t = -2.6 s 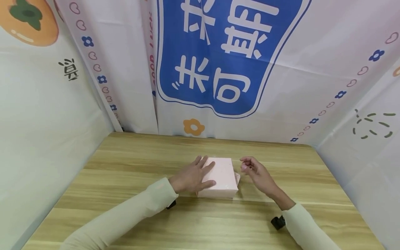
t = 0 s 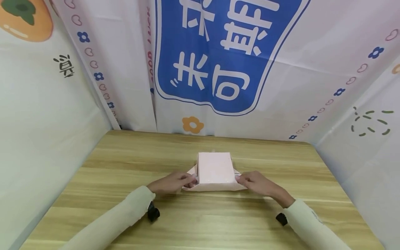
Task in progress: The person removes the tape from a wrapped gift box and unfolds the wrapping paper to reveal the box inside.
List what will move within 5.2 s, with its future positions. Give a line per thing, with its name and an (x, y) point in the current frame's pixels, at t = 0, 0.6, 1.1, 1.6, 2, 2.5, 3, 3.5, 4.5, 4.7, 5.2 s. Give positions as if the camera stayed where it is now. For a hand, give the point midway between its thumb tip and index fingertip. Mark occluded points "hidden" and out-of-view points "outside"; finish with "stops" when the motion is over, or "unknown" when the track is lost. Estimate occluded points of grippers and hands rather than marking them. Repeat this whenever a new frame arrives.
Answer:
pink wrapping paper with white inner side: (216, 172) (216, 172) (216, 172) (216, 172) (217, 172) (216, 171) (218, 198) (215, 192) (216, 193) (214, 189) (214, 189)
blue gift box: hidden hidden hidden hidden hidden hidden (218, 184) (218, 171) (216, 170) (216, 170) (217, 165)
left hand: (190, 185) (197, 180) (198, 179) (199, 178) (195, 179) (186, 173) (185, 210) (183, 197) (186, 185) (188, 181) (189, 175)

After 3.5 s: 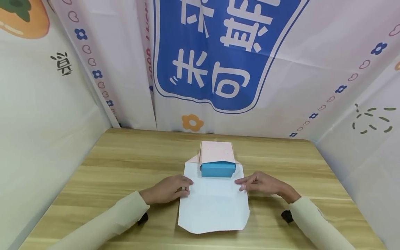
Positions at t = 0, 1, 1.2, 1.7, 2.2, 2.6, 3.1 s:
left hand: (183, 195) (186, 183) (188, 179) (189, 173) (190, 177) (190, 178) (191, 173)
right hand: (236, 189) (229, 182) (227, 177) (227, 174) stops

